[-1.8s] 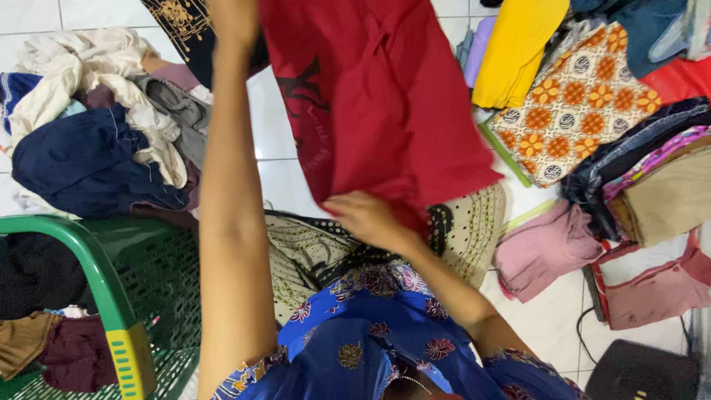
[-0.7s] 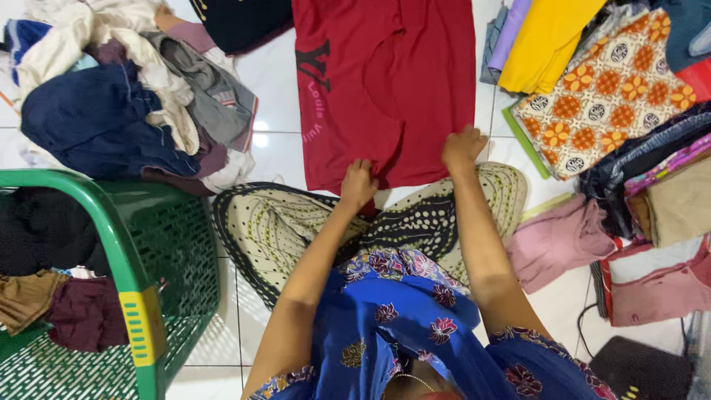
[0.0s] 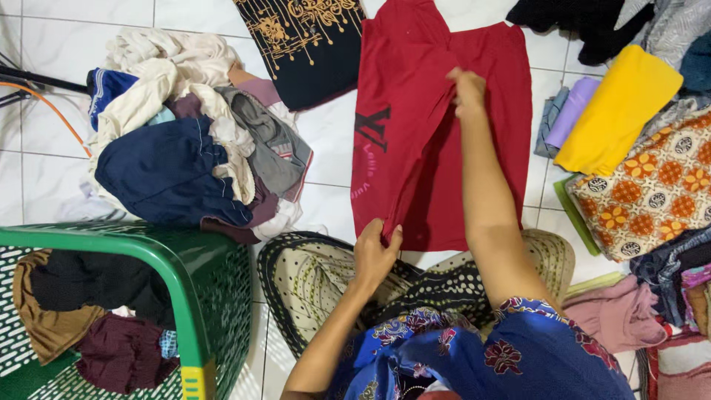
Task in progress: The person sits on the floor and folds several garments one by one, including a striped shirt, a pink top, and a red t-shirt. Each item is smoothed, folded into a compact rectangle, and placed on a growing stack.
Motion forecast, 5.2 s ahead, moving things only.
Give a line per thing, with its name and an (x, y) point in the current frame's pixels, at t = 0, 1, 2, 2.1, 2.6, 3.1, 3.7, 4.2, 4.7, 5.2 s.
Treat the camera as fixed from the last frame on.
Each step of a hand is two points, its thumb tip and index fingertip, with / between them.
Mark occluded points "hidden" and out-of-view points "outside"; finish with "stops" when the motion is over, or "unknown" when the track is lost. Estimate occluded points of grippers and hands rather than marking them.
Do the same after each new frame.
red t-shirt: (440, 133) (358, 107) (379, 110) (366, 97) (369, 114) (377, 125) (372, 115) (373, 91) (373, 112) (371, 136)
left hand: (395, 229)/(384, 226) (271, 93)/(259, 76) unknown
right hand: (448, 74)/(453, 74) (377, 19)/(374, 15) (486, 11)/outside (463, 38)/(469, 22) (441, 169)/(439, 146) (474, 200)/(481, 175) (499, 164)/(502, 167) (498, 125)/(515, 104) (528, 148)/(522, 144) (495, 174)/(494, 170)

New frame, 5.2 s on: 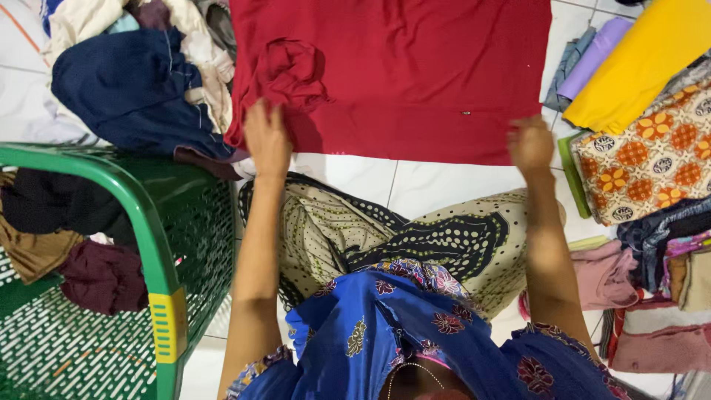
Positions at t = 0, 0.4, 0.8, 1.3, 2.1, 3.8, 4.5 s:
red t-shirt: (389, 76) (388, 73) (389, 72) (389, 67) (387, 68) (387, 84) (377, 99)
left hand: (274, 124)/(269, 103) (270, 113)/(247, 88) (278, 110)/(248, 86) (279, 108)/(248, 85) (239, 66)/(274, 90) unknown
right hand: (513, 134)/(513, 129) (311, 95)/(308, 92) (321, 80)/(318, 66) (285, 50)/(295, 37) (315, 102)/(301, 87) (574, 71)/(567, 60) (289, 112)/(298, 107)

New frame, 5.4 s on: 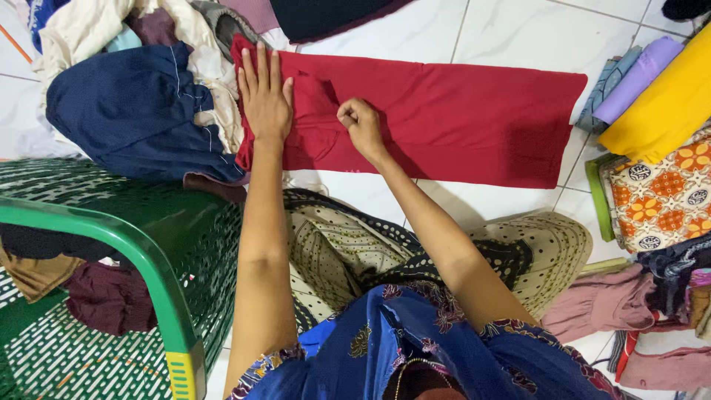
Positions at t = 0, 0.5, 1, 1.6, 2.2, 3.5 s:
red t-shirt: (411, 118) (407, 113) (436, 112) (416, 110) (413, 115) (391, 110)
left hand: (293, 77)/(274, 49) (406, 89)/(395, 54) (470, 136)/(467, 99) (333, 89)/(357, 87) (458, 109)/(460, 69) (381, 87)/(365, 52)
right hand: (338, 115)/(338, 112) (514, 99)/(517, 87) (581, 124)/(610, 126) (410, 155)/(428, 117) (512, 124)/(520, 102) (434, 97)/(462, 67)

